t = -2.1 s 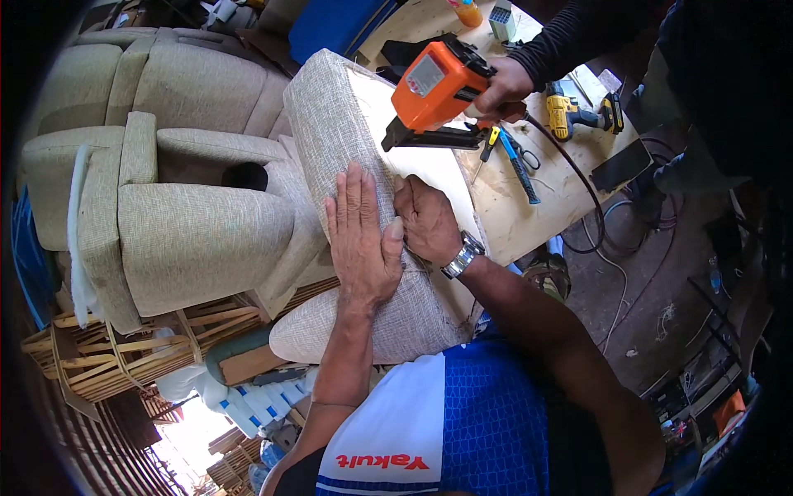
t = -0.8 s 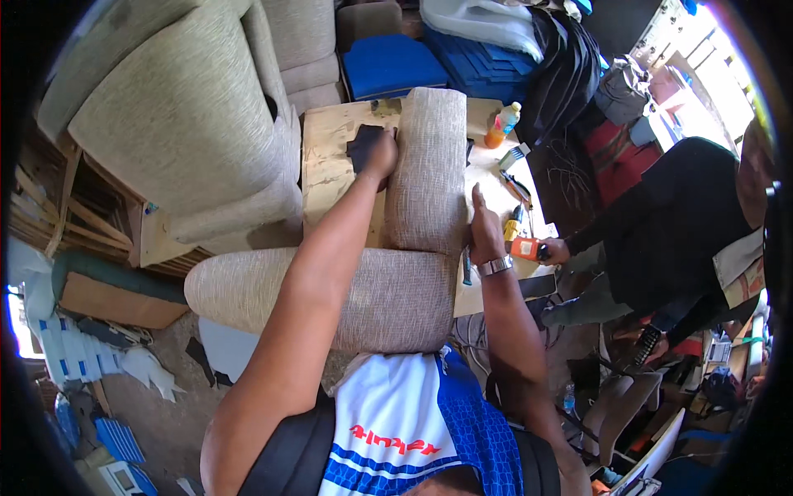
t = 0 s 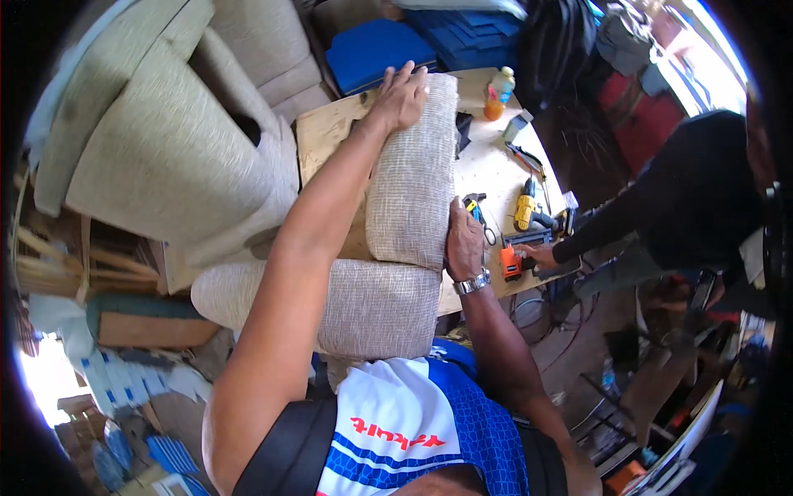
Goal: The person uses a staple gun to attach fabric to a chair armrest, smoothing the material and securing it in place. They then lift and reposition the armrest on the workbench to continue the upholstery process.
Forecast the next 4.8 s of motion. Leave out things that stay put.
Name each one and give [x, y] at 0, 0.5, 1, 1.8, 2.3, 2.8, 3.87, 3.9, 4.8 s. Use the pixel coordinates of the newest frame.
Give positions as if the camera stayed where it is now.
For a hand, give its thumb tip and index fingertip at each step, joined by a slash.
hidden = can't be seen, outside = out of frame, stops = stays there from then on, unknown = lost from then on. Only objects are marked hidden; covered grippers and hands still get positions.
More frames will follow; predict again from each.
beige upholstered chair section: [396, 236] [400, 247] [413, 226] [432, 221] [422, 230] [418, 248] [412, 238] [412, 238] [415, 250]
orange pneumatic staple gun: [518, 258] [518, 258] [518, 258] [519, 262] [530, 246] [524, 214] [511, 230] [510, 230] [516, 245]
left hand: [425, 89]/[421, 67] [448, 207]/[449, 167] [408, 151]/[401, 120] [423, 221]/[430, 178] [420, 215]/[429, 170] [418, 220]/[429, 169] [384, 168]/[380, 144] [363, 138]/[360, 130] [424, 240]/[415, 201]
right hand: [458, 200]/[442, 216] [461, 206]/[439, 226] [437, 213]/[421, 233] [517, 272]/[517, 258] [521, 258]/[524, 244] [483, 226]/[482, 199] [471, 242]/[470, 218] [472, 240]/[471, 217] [478, 254]/[475, 229]

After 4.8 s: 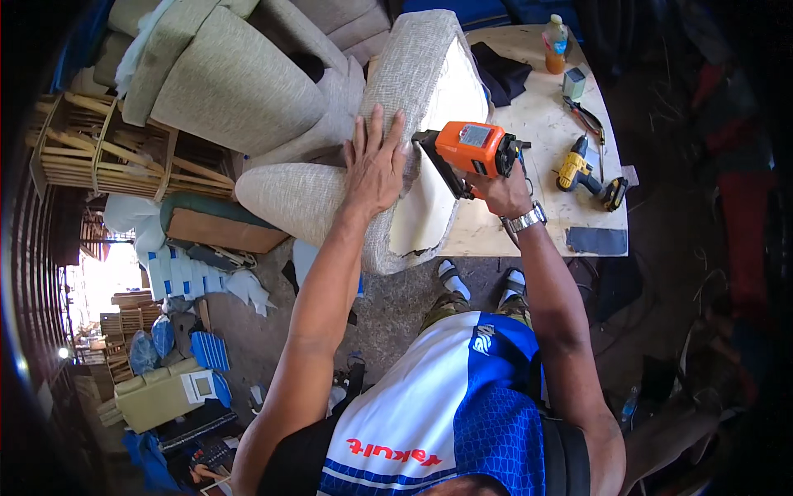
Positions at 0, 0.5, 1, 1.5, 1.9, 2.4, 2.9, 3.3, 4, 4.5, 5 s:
beige upholstered chair section: [390, 155] [389, 168] [388, 167] [386, 167] [373, 181] [363, 157] [358, 153] [382, 146] [420, 124] [418, 112] [420, 77]
orange pneumatic staple gun: [471, 154] [464, 165] [458, 172] [463, 181] [466, 184] [484, 171] [483, 182] [487, 212] [537, 259] [531, 146] [534, 177]
left hand: [406, 150]/[400, 115] [408, 174]/[407, 115] [409, 175]/[406, 111] [408, 174]/[408, 107] [416, 126]/[412, 99] [430, 93]/[425, 68] [430, 100]/[422, 73] [448, 145]/[463, 118] [456, 20]/[457, 34] [437, 18]/[435, 17] [430, 4]/[433, 3]
right hand: [459, 172]/[466, 150] [458, 183]/[466, 157] [453, 190]/[461, 164] [462, 204]/[466, 178] [472, 197]/[467, 178] [493, 192]/[484, 177] [481, 204]/[484, 186] [492, 233]/[501, 215] [517, 279]/[531, 271] [535, 193]/[538, 162] [502, 208]/[514, 188]

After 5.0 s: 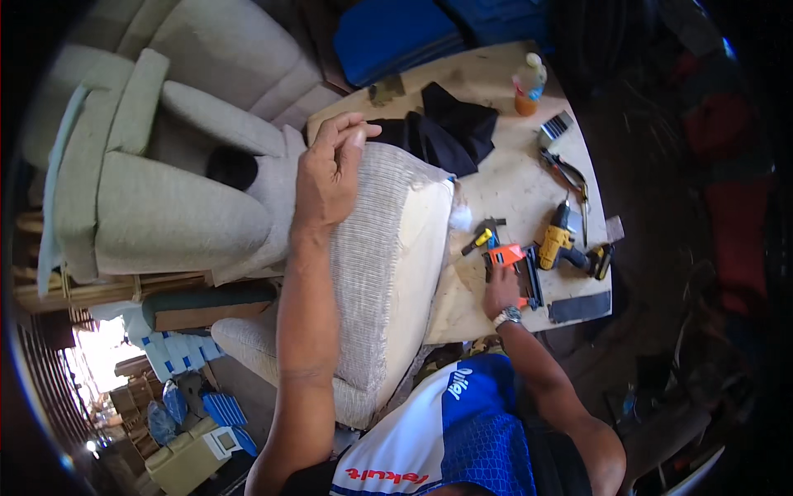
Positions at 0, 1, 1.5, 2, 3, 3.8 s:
beige upholstered chair section: [372, 279] [386, 255] [346, 325] [263, 450] [376, 264] [377, 269]
orange pneumatic staple gun: [512, 267] [504, 289] stops
blue-handled claw hammer: [491, 242] [480, 251] [512, 229] [496, 212] [404, 127] [312, 108]
left hand: [361, 135]/[364, 123] [408, 185]/[389, 131] [435, 146]/[411, 127] [146, 377]/[139, 344] [477, 280]/[472, 267] [468, 280]/[470, 277]
right hand: [481, 285]/[491, 261] [465, 284]/[471, 280] [507, 198]/[512, 208] [531, 205]/[530, 188] [500, 116]/[461, 88] [437, 74]/[397, 52]

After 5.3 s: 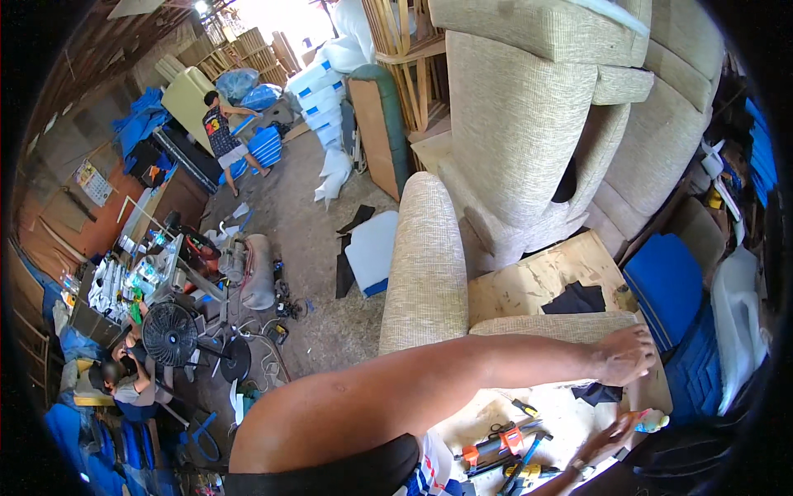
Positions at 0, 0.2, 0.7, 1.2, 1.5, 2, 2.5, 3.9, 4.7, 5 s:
beige upholstered chair section: [452, 322] [479, 333] [440, 309] [444, 300] [436, 301] [438, 301] [437, 302] [429, 300] [425, 310] [429, 325]
left hand: [640, 370]/[641, 364] [586, 283]/[594, 298] [101, 334]/[125, 359] [107, 308]/[119, 323] [71, 307]/[83, 324] [120, 340]/[136, 348] [184, 150]/[196, 130] [467, 241]/[469, 219] [469, 244]/[472, 234] [449, 285]/[450, 285]
right hand: [621, 420]/[635, 416] [635, 379]/[652, 358] [605, 317]/[625, 315] [622, 320]/[637, 317] [605, 314]/[619, 312] [605, 317]/[621, 313] [611, 316]/[624, 312] unknown

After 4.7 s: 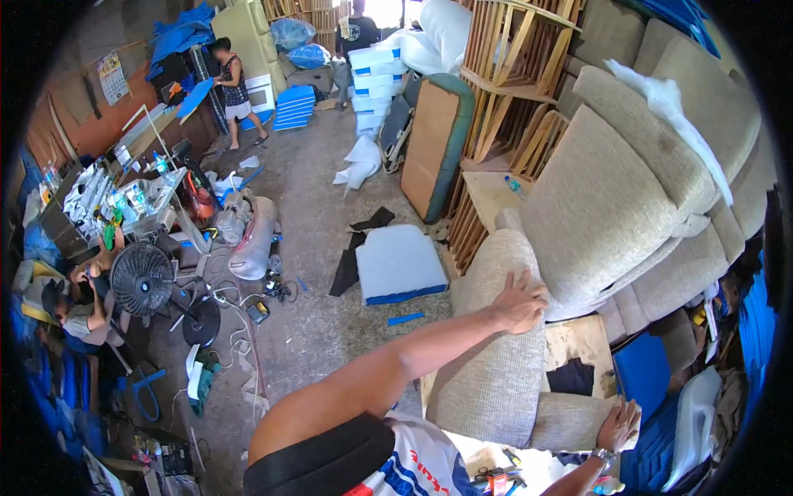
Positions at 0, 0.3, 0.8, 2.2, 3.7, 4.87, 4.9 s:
beige upholstered chair section: [508, 378] [498, 395] [504, 414] [439, 379] [464, 422] [517, 392] [514, 389]
left hand: [540, 318]/[540, 307] [519, 354]/[516, 352] [490, 335]/[491, 333] [375, 313]/[391, 318] [501, 389]/[532, 349] [503, 319]/[524, 306] [502, 311]/[524, 303]
right hand: [617, 407]/[623, 401] [605, 417]/[613, 407] [624, 413]/[634, 401] [583, 451]/[566, 439] [470, 488]/[519, 476] [506, 424]/[503, 403] [503, 424]/[501, 402]

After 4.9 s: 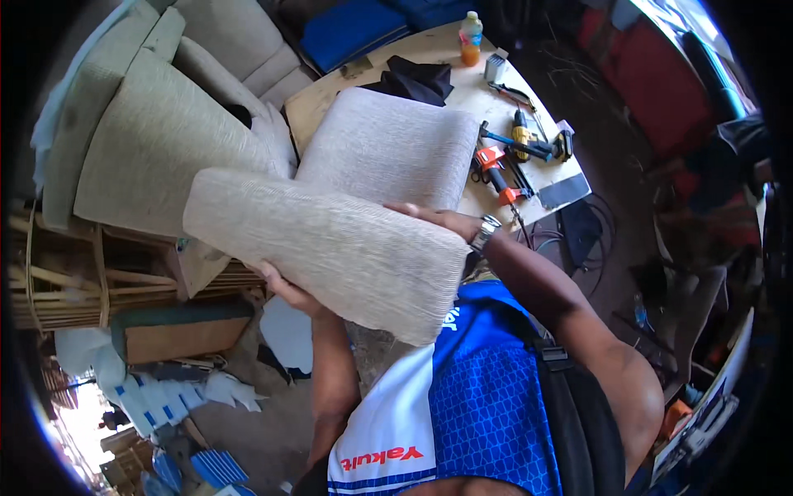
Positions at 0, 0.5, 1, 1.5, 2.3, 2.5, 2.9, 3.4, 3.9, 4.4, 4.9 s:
beige upholstered chair section: [359, 211] [365, 196] [367, 198] [354, 201] [339, 220] [339, 206] [349, 202] [340, 241] [326, 212] [315, 209] [301, 215]
left hand: [268, 272]/[258, 240] [254, 221]/[226, 212] [210, 234]/[211, 230] [279, 328]/[300, 292] [266, 279]/[283, 261] [242, 296]/[256, 292] [255, 291]/[273, 294] [264, 327]/[287, 313] [277, 279]/[290, 266] [289, 281]/[306, 270] [297, 288]/[306, 269]
right hand: [407, 206]/[384, 211] [435, 229]/[433, 234] [513, 242]/[514, 251] [472, 190]/[464, 191] [439, 273]/[398, 228] [450, 292]/[397, 271] [407, 210]/[394, 202] [390, 217]/[387, 206] [320, 181]/[314, 174] [295, 156]/[281, 151] [296, 231]/[256, 185]

